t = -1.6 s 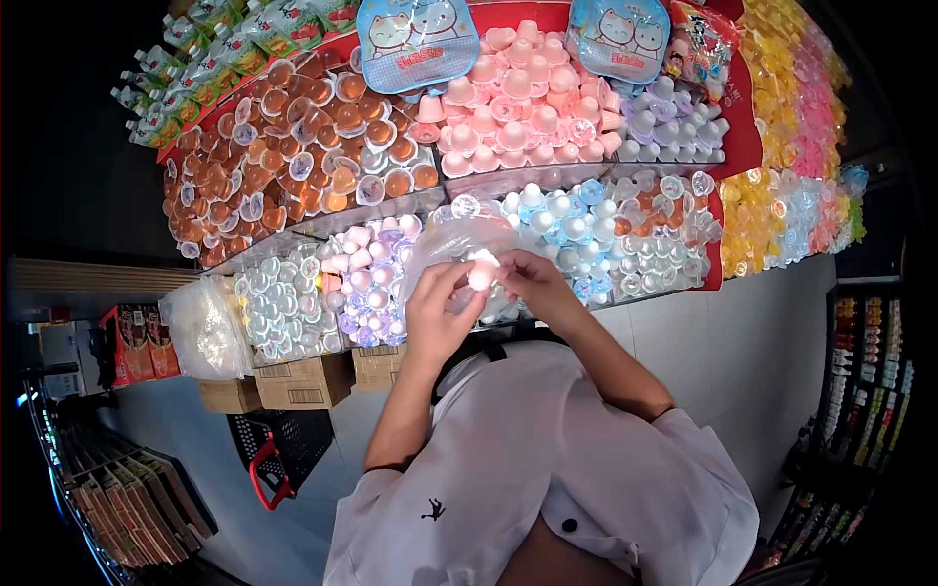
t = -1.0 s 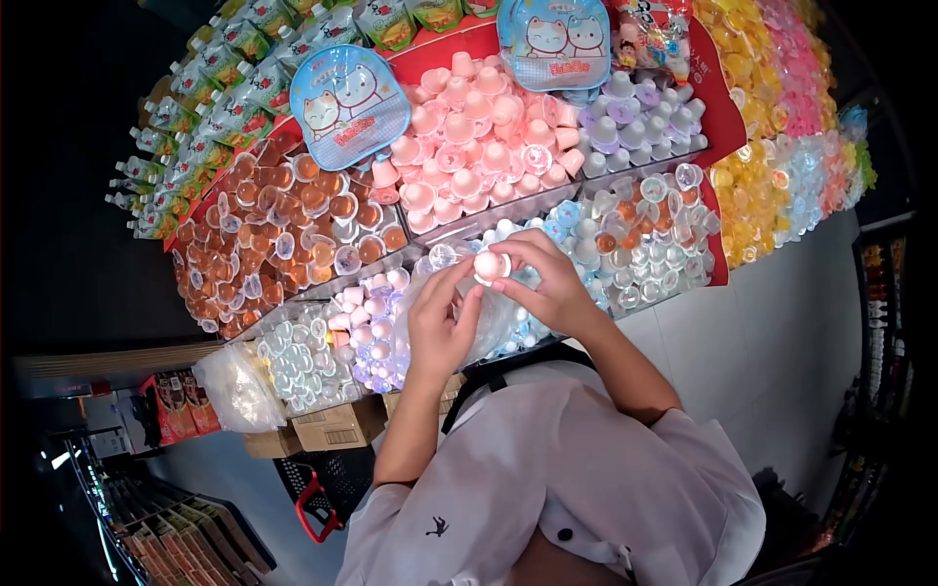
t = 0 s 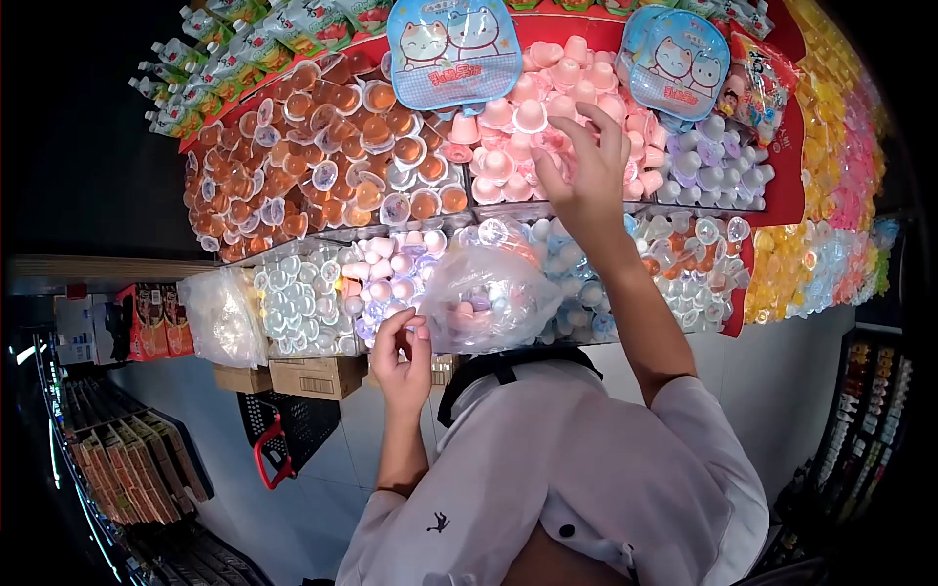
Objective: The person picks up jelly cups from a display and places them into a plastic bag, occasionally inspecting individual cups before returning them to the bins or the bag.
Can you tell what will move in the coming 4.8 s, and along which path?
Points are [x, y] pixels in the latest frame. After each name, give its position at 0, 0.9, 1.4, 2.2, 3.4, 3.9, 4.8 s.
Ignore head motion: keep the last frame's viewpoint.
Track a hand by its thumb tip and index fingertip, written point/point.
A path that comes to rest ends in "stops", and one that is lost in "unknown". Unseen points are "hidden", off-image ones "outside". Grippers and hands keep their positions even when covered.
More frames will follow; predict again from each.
pink jelly cup: hidden [462, 314] [463, 320] [570, 65] [547, 62] hidden hidden
left hand: [423, 328]/[411, 309] [457, 330]/[455, 309] [468, 337]/[458, 307] [486, 333]/[468, 305] [483, 338]/[476, 313] [479, 323]/[476, 303] [481, 309]/[490, 301]
right hand: [541, 157]/[550, 125] [459, 323]/[471, 313] [467, 327]/[464, 315] [571, 75]/[579, 51] [552, 69]/[558, 56] [539, 87]/[552, 78] [551, 91]/[564, 84]

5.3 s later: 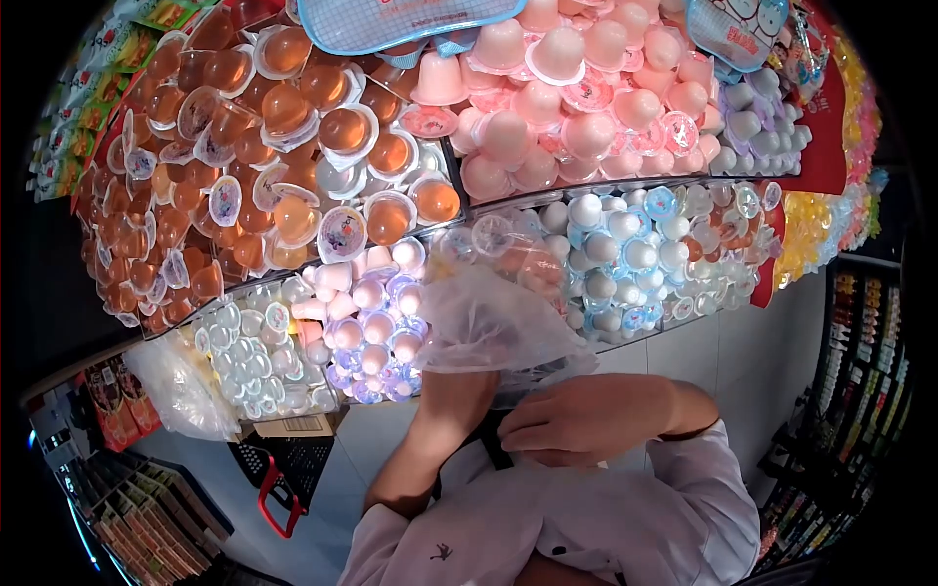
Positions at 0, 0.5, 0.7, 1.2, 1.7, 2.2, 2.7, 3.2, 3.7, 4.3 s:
pink jelly cup: hidden [503, 361] [521, 365] [594, 244] [653, 87] outside stops
clear plastic bag of jelly cups: [498, 331] [499, 322] [526, 344] [526, 344] [526, 344] [526, 344] [526, 344] [492, 312] [505, 306] [491, 335]
left hand: [495, 356]/[506, 340] [503, 376]/[494, 341] [515, 389]/[497, 348] [586, 276]/[585, 227] [642, 141]/[642, 75] [632, 67]/outside [439, 364]/[434, 338] [489, 368]/[489, 348] [483, 327]/[482, 312] [471, 362]/[463, 349]
right hand: [538, 456]/[509, 441] [514, 385]/[498, 356] [535, 388]/[516, 344] [628, 277]/[635, 216] [692, 120]/[706, 64] outside [709, 206]/[720, 146] [520, 352]/[493, 328] [525, 359]/[499, 327] [523, 404]/[513, 362]

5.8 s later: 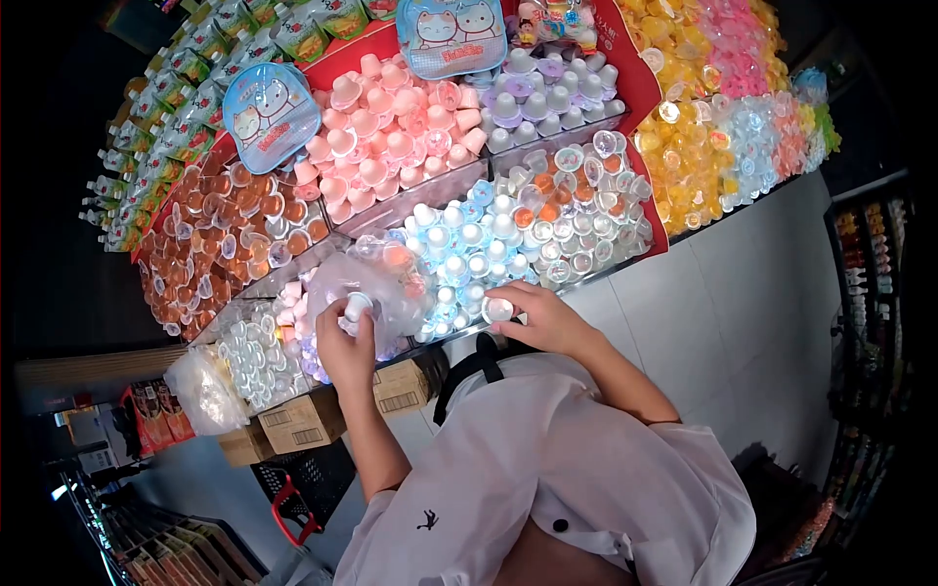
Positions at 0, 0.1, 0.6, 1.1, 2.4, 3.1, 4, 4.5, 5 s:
white jelly cup with blue rim: [356, 308] [356, 313] [446, 324] [462, 248] [470, 233] stops
clear jelly cup: [498, 309] [496, 315] [467, 338] [503, 287] [551, 250] [561, 273] [572, 194] [547, 239] [517, 291]
left hand: [364, 312]/[344, 303] [363, 322]/[345, 312] [448, 338]/[432, 316] [468, 261]/[454, 240] [547, 266]/[536, 241] [562, 293]/[553, 257] [575, 211]/[560, 184] [549, 254]/[536, 237] [511, 301]/[505, 285]
right hand: [498, 329]/[488, 296] [494, 333]/[484, 301] [462, 354]/[453, 319] [494, 304]/[501, 273] [549, 265]/[552, 237] [569, 291]/[564, 261] [580, 200]/[568, 181] [555, 247]/[542, 228] [530, 303]/[514, 277]

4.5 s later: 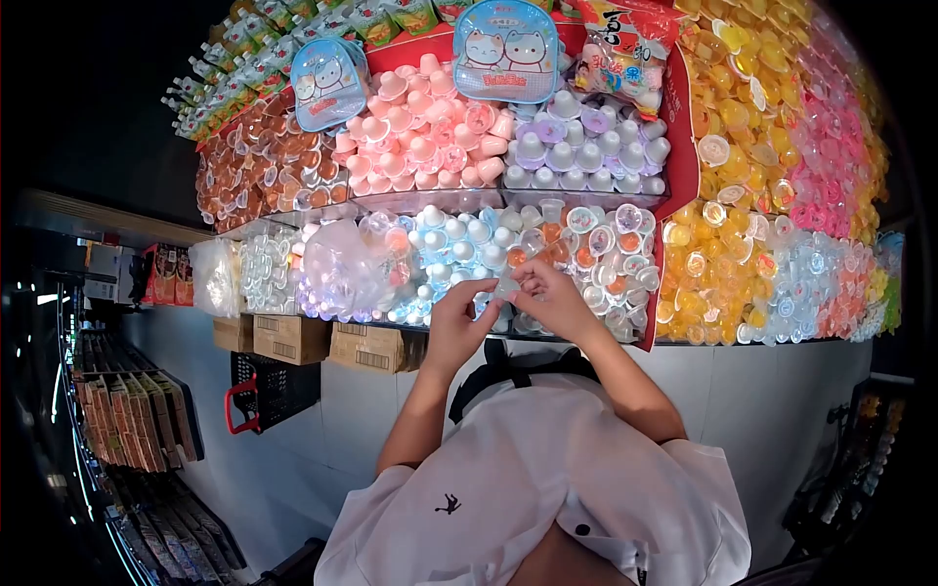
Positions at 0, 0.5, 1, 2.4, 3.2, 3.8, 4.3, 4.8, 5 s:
clear jelly cup: [506, 289] [470, 320] [452, 361] [304, 381] [263, 311] [266, 246] [268, 246] [284, 247] [284, 247]
left hand: [498, 304]/[494, 283] [449, 327]/[452, 311] [424, 362]/[430, 356] [295, 396]/[286, 376] [259, 332]/[253, 312] [255, 323]/[249, 309] [246, 331]/[243, 315] [250, 331]/[251, 313] [263, 337]/[263, 318]
right hand: [510, 299]/[512, 276] [465, 336]/[466, 308] [445, 379]/[451, 360] [290, 395]/[292, 376] [258, 319]/[256, 303] [264, 254]/[262, 241] [265, 256]/[261, 242] [257, 323]/[259, 317] [274, 328]/[273, 321]

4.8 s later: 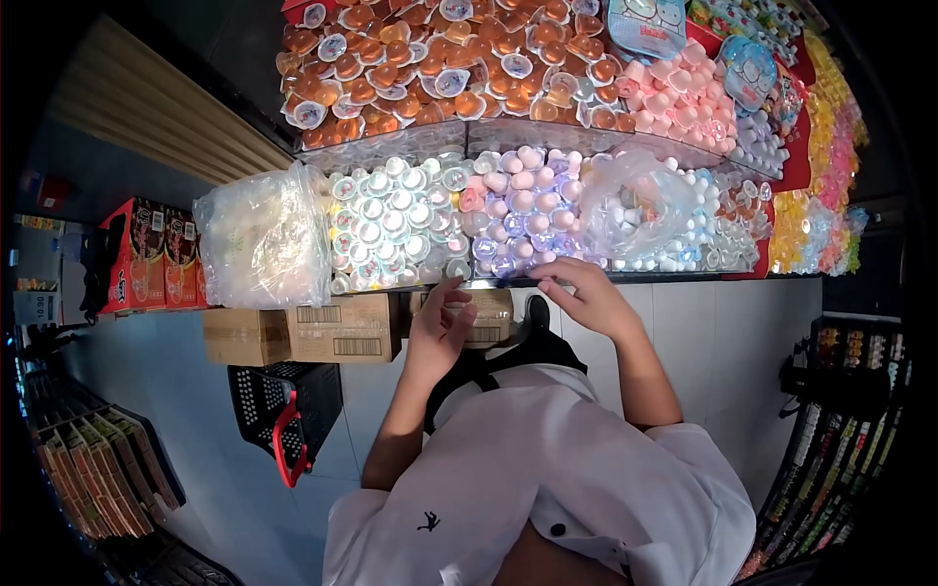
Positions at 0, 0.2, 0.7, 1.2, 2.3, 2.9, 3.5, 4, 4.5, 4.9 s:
clear plastic bag of jelly cups: [636, 208] [636, 208] [639, 198] [614, 202] [619, 199] [620, 199] [638, 200] stops
clear jelly cup: hidden hidden hidden hidden [613, 272] [553, 298] [470, 315] [443, 297] [347, 185] [344, 183]
clear jelly cup: hidden hidden hidden hidden hidden hidden [624, 212] [513, 196] [465, 209] [432, 226]
left hand: [473, 310]/[459, 279] [525, 310]/[515, 280] [655, 219]/[650, 207] [630, 199]/[624, 195] [592, 282]/[578, 265] [558, 311]/[540, 286] [479, 317]/[460, 289] [448, 302]/[426, 288] [362, 190]/[343, 179] [356, 193]/[341, 181]
right hand: [544, 284]/[535, 276] [588, 286]/[581, 275] [684, 271]/[678, 255] [709, 272]/[702, 260] [625, 193]/[620, 187] [615, 188]/[618, 185] [623, 214]/[620, 198] [523, 204]/[507, 188] [473, 223]/[457, 202] [437, 232]/[430, 214]

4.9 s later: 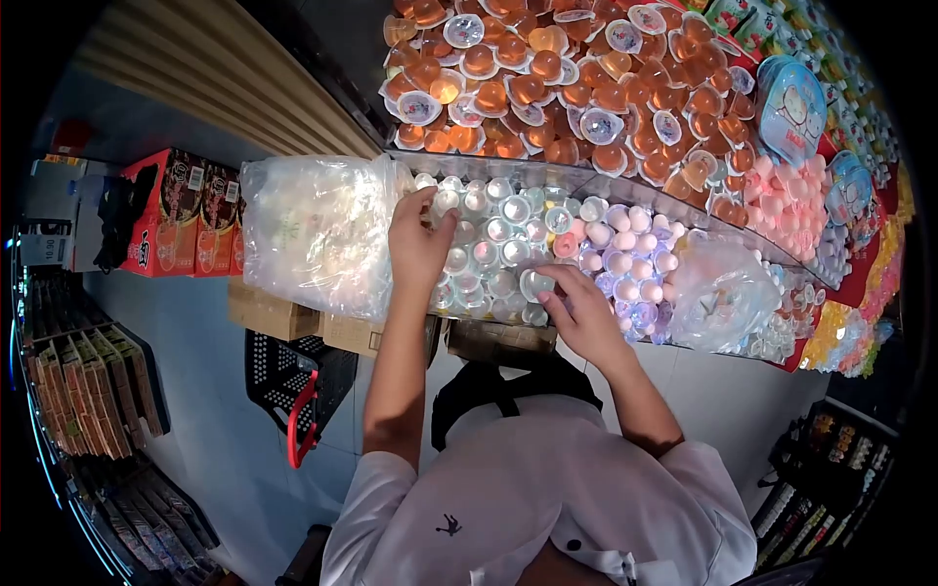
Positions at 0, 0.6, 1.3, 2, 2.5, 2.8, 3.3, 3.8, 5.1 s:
clear jelly cup: [538, 284] [472, 243] [474, 216] stops
left hand: [452, 214]/[436, 194] [477, 261]/[469, 233] [486, 233]/[473, 219] [441, 327]/[455, 337] [424, 304]/[433, 279] [426, 305]/[431, 292] [428, 303]/[429, 292] [430, 298]/[433, 281] [432, 303]/[437, 280]
right hand: [544, 297]/[540, 273] [497, 295]/[493, 276] [572, 306]/[569, 297] [567, 359]/[559, 363] [549, 309]/[545, 308] [555, 309]/[548, 303] [560, 311]/[558, 314] [559, 311]/[558, 310] [552, 308]/[552, 308]

